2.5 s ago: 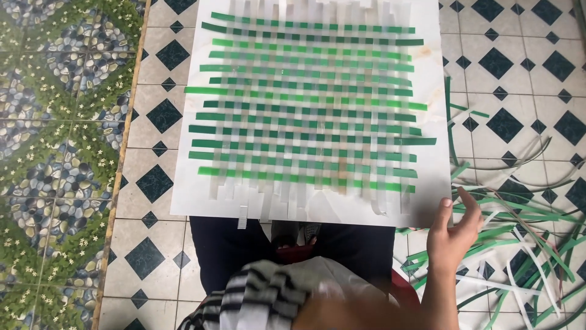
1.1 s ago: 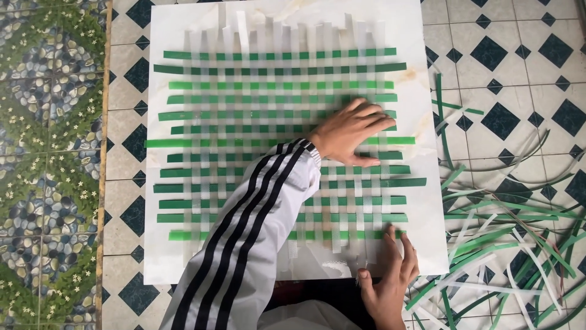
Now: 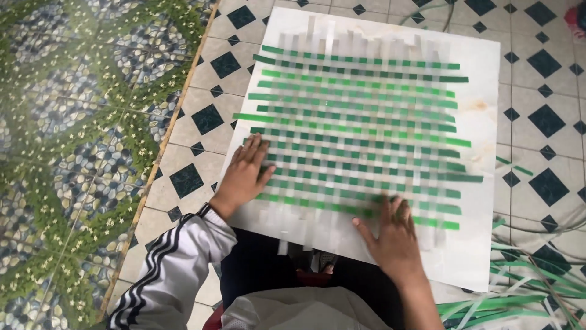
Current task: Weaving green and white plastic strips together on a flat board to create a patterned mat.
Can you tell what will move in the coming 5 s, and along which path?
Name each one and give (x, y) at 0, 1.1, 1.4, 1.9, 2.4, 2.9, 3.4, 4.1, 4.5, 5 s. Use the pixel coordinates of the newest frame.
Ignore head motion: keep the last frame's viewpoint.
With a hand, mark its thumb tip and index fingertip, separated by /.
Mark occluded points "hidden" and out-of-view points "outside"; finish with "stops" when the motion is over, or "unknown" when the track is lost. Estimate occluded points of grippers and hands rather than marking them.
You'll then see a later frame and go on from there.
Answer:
green and white woven strip mat: (353, 133) (342, 153) (342, 153) (338, 150) (340, 147) (344, 155) (342, 151) (346, 144) stops
left hand: (276, 166)/(268, 140) (332, 231)/(333, 193) (295, 234)/(315, 192) (295, 227)/(317, 179) (339, 147)/(323, 123) (348, 108)/(339, 97) (349, 102)/(337, 89) (354, 97)/(346, 59) (355, 97)/(342, 62) (347, 78)/(322, 57)
right hand: (355, 221)/(386, 193) (382, 133)/(403, 118) (345, 245)/(343, 187) (336, 230)/(340, 191) (350, 159)/(380, 136) (381, 116)/(405, 97) (383, 97)/(401, 93) (361, 93)/(401, 68) (364, 91)/(401, 72) (374, 85)/(416, 76)

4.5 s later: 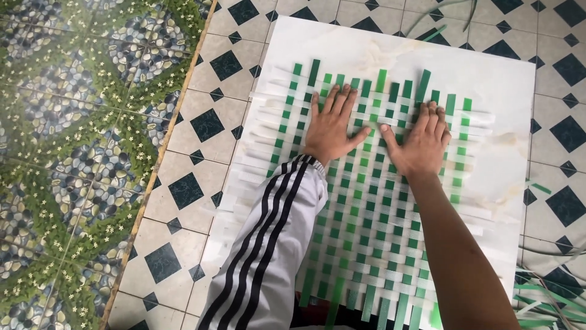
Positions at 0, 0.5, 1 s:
left hand: (369, 131)/(356, 90) (362, 112)/(334, 85) (371, 163)/(359, 138)
right hand: (381, 128)/(424, 106) (393, 121)/(441, 111) (392, 123)/(439, 113)

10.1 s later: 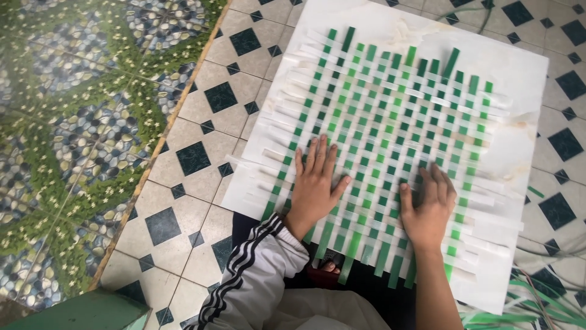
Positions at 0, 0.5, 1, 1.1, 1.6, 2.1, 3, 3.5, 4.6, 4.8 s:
left hand: (352, 176)/(336, 146) (350, 181)/(335, 147) (349, 182)/(333, 149) (349, 183)/(333, 149) (349, 179)/(333, 145) (351, 176)/(337, 144) (355, 179)/(339, 149) (301, 128)/(295, 120) (305, 109)/(300, 114) (307, 112)/(300, 114)
right hand: (403, 184)/(421, 170) (406, 187)/(423, 173) (407, 173)/(426, 166) (408, 173)/(426, 167) (406, 180)/(425, 173) (406, 186)/(422, 170) (382, 183)/(424, 165) (384, 182)/(423, 167) (388, 181)/(427, 160) (388, 180)/(426, 159)

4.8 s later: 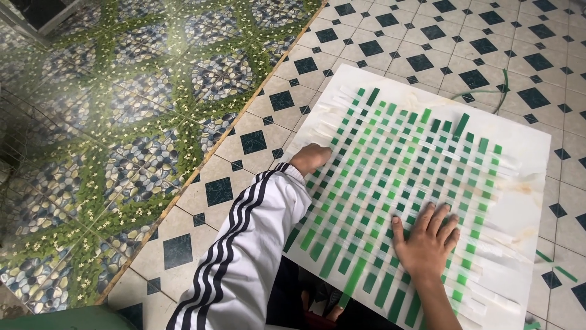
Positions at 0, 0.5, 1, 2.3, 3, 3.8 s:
left hand: (327, 150)/(321, 153) (317, 164)/(320, 152) (297, 209)/(304, 206) (295, 199)/(301, 200) (297, 188)/(301, 197) (333, 135)/(329, 140)

